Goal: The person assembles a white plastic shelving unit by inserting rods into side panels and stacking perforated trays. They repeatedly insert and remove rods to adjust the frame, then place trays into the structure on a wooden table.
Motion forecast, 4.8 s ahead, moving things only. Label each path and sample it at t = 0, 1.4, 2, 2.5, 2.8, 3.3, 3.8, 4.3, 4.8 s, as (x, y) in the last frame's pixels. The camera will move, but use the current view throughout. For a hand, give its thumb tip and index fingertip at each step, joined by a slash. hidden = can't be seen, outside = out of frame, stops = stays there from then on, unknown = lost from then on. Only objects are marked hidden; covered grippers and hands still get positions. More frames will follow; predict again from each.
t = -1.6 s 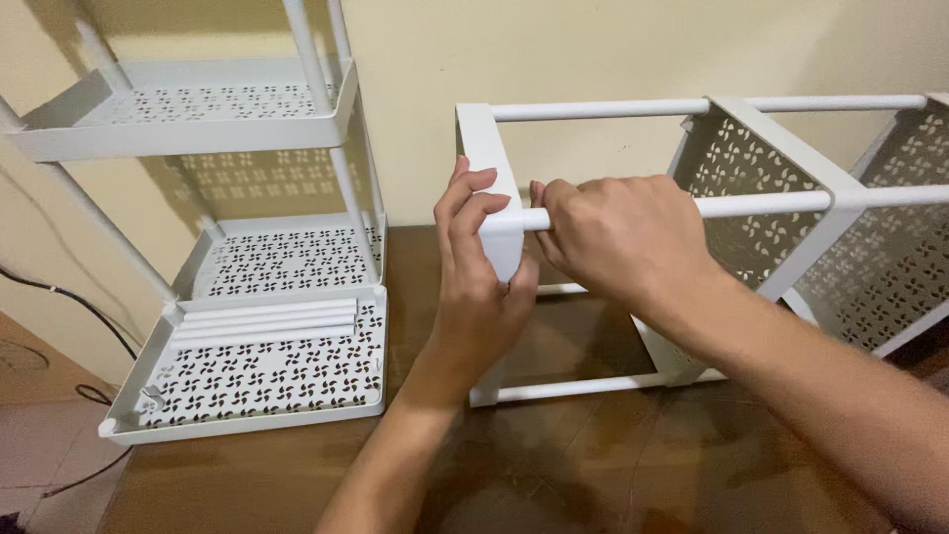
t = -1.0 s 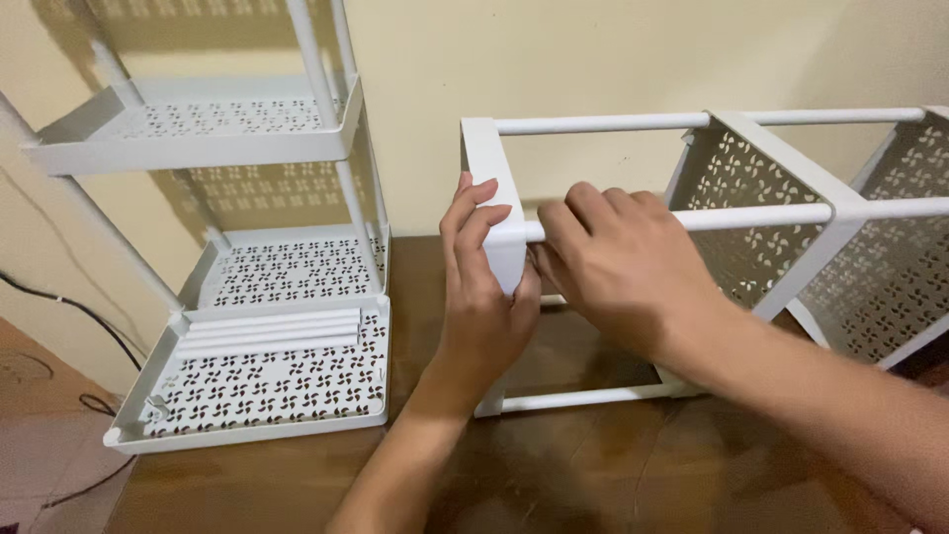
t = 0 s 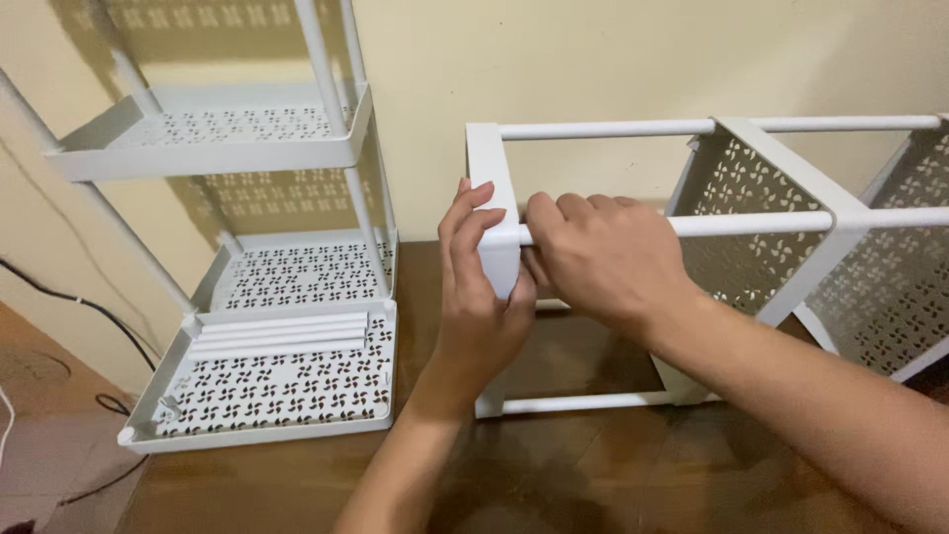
white plastic shelving frame with rods: (749, 252) (731, 240) (711, 247) (701, 263) (700, 266) (702, 252) (696, 233) (695, 263) (697, 265)
white perforated plastic tray: (497, 252) (487, 258) (463, 256) (500, 276) (505, 280) (506, 271) (499, 243) (501, 267) (502, 274)
left hand: (514, 264)/(497, 212) (508, 200)/(510, 164) (489, 304)/(466, 242) (533, 373)/(510, 320) (531, 378)/(515, 334) (505, 304)/(487, 259) (525, 265)/(497, 231) (524, 289)/(514, 255) (526, 291)/(516, 253)
right hand: (529, 247)/(559, 230) (650, 273)/(678, 242) (597, 357)/(624, 339) (612, 392)/(620, 373) (613, 395)/(616, 374) (583, 345)/(584, 302) (543, 296)/(560, 290) (545, 308)/(560, 318) (553, 333)/(568, 334)

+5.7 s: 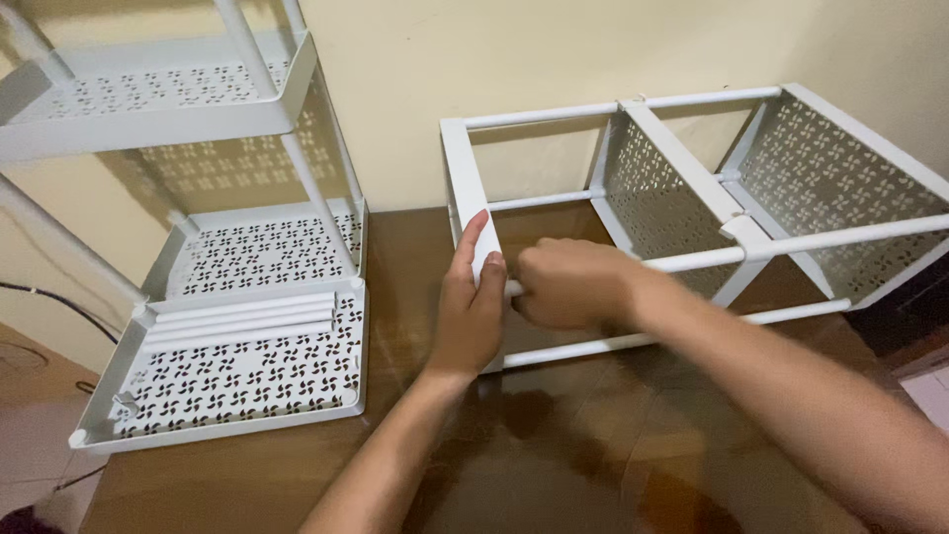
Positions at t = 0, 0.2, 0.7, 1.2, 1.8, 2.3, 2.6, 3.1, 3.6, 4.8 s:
white plastic shelving frame with rods: (682, 215) (684, 215) (681, 217) (679, 221) (672, 212) (674, 209) (675, 211) (673, 218) (681, 168) (736, 187)
white perforated plastic tray: (472, 234) (472, 237) (468, 236) (469, 239) (467, 239) (469, 235) (472, 237) (469, 244) (446, 188) (446, 211)
left hand: (496, 256)/(485, 212) (490, 258)/(480, 218) (490, 257)/(484, 217) (493, 266)/(473, 226) (500, 325)/(482, 309) (496, 328)/(480, 310) (420, 253)/(429, 252) (493, 190)/(463, 176) (484, 242)/(433, 180) (476, 200)/(393, 105)
right hand: (530, 305)/(547, 305) (522, 309)/(527, 297) (522, 281)/(530, 283) (511, 306)/(514, 279) (527, 366)/(509, 343) (529, 364)/(512, 338) (612, 307)/(605, 291) (662, 190)/(694, 174) (688, 221)/(721, 184) (508, 197)/(511, 150)

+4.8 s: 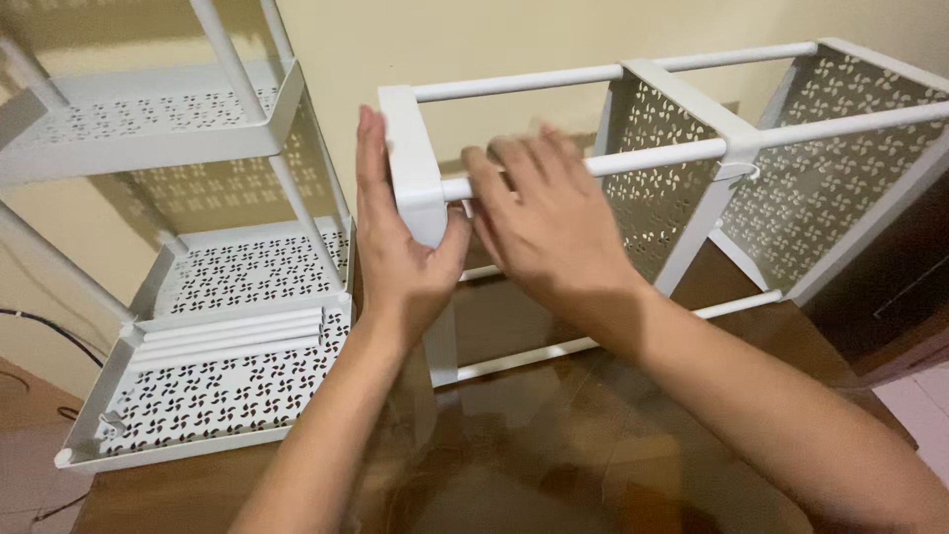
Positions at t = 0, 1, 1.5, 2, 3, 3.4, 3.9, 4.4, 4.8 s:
white plastic shelving frame with rods: (675, 193) (655, 195) (648, 190) (644, 185) (658, 200) (660, 210) (643, 197) (626, 214) (623, 219)
white perforated plastic tray: (423, 223) (416, 223) (418, 218) (410, 216) (413, 223) (409, 232) (397, 228) (416, 252) (416, 253)
left hand: (450, 213)/(370, 127) (440, 218)/(407, 154) (450, 219)/(414, 158) (435, 208)/(401, 155) (376, 108)/(390, 112) (421, 147)/(406, 115) (436, 271)/(377, 174) (451, 329)/(437, 299) (450, 343)/(442, 315)
right hand: (480, 209)/(481, 165) (464, 214)/(452, 172) (462, 214)/(499, 214) (448, 195)/(472, 183) (638, 50)/(690, 43) (657, 121)/(688, 116) (667, 209)/(708, 141) (650, 292)/(689, 244) (634, 304)/(668, 260)

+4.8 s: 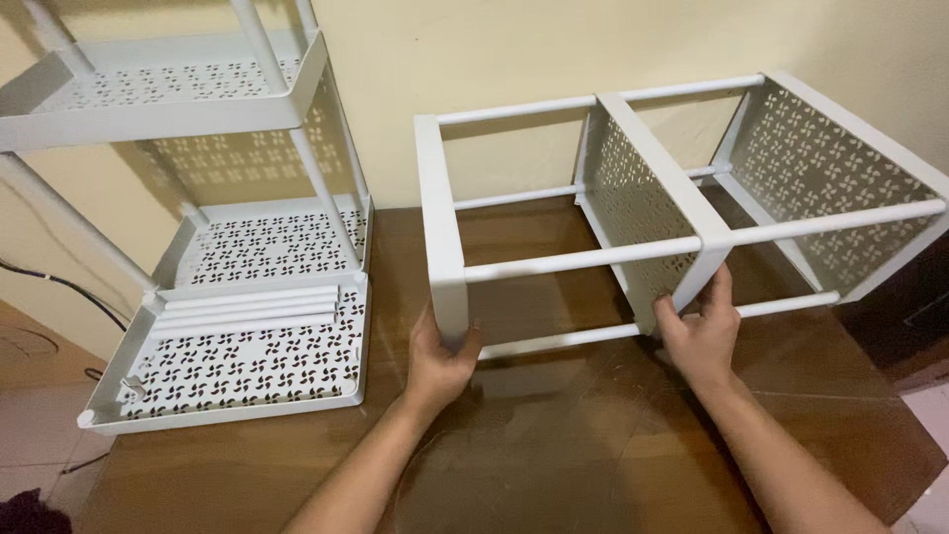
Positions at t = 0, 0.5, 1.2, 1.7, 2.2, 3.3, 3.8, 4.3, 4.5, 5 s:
white plastic shelving frame with rods: (660, 208) (655, 208) (646, 211) (638, 208) (628, 205) (626, 205) (627, 212) stops
white perforated plastic tray: (442, 234) (442, 236) (437, 230) (434, 231) (432, 232) (426, 236) (424, 236) (417, 239) stops
left hand: (472, 327)/(465, 298) (473, 328)/(452, 286) (473, 292)/(417, 240) (471, 299)/(418, 243) (470, 300)/(421, 246) (467, 303)/(415, 252) (458, 302)/(409, 253) (456, 298)/(401, 253) (464, 301)/(409, 255) (456, 298)/(406, 257)
right hand: (663, 297)/(703, 253) (685, 300)/(732, 269) (475, 275)/(500, 276) (476, 283)/(490, 281) (479, 291)/(501, 304) (470, 306)/(491, 309) (462, 284)/(484, 293) (454, 288)/(451, 267) (465, 283)/(477, 293) (465, 308)/(489, 307)

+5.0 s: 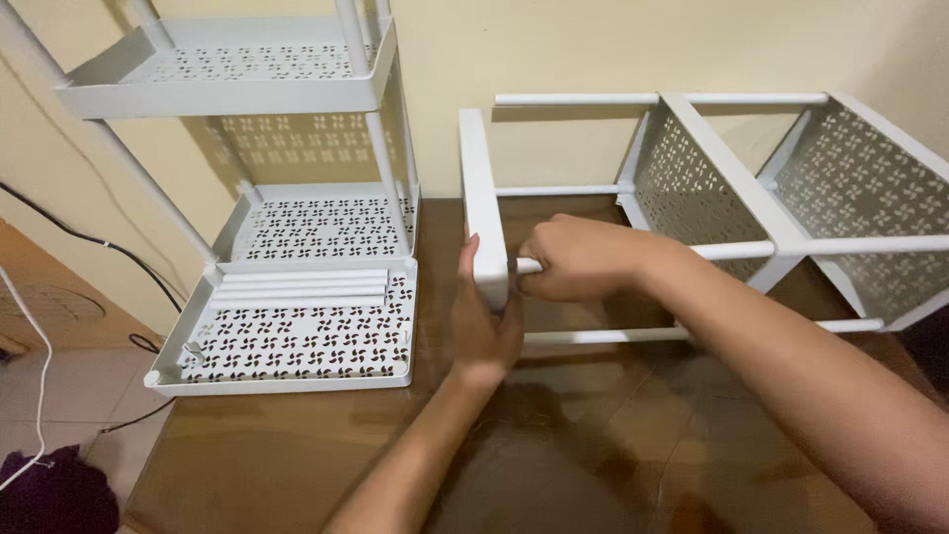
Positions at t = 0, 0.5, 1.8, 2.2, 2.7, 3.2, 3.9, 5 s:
white plastic shelving frame with rods: (709, 208) (705, 205) (672, 209) stops
white perforated plastic tray: (482, 220) (444, 207) (413, 187) (412, 186) (373, 206) (258, 225) (290, 313) (287, 313)
left hand: (515, 281)/(470, 236) (470, 267)/(421, 222) (347, 301)/(302, 244) (282, 327)/(248, 281) (219, 283)/(161, 246) (27, 334)/(53, 263) (157, 346)/(147, 323) (170, 349)/(146, 335)
right hand: (530, 291)/(551, 292) (498, 298)/(518, 279) (499, 238)/(510, 204) (603, 53)/(581, 80) (543, 128)/(519, 121) (425, 268)/(456, 190) (382, 352)/(398, 295) (381, 351)/(401, 304)

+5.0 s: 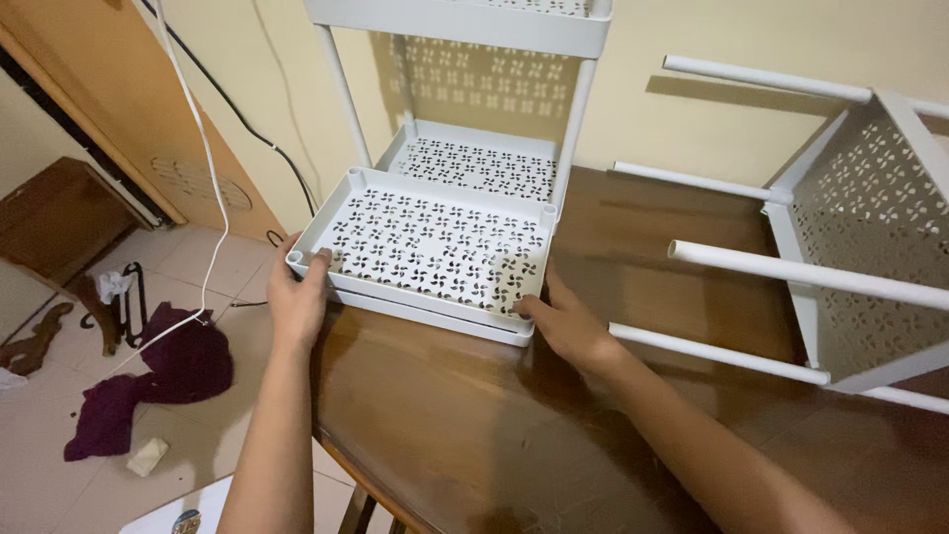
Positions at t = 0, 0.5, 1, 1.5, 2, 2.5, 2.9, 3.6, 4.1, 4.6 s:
left hand: (325, 255)/(305, 237) (320, 258)/(299, 243) (416, 274)/(385, 238) (858, 322)/(898, 269) (847, 305)/(835, 258) (880, 293)/(825, 261) (827, 296)/(783, 277) (818, 283)/(847, 275) (844, 289)/(862, 265) (845, 306)/(855, 264)
right hand: (518, 307)/(538, 266) (512, 305)/(527, 260) (624, 375)/(615, 323) outside outside outside outside outside outside outside

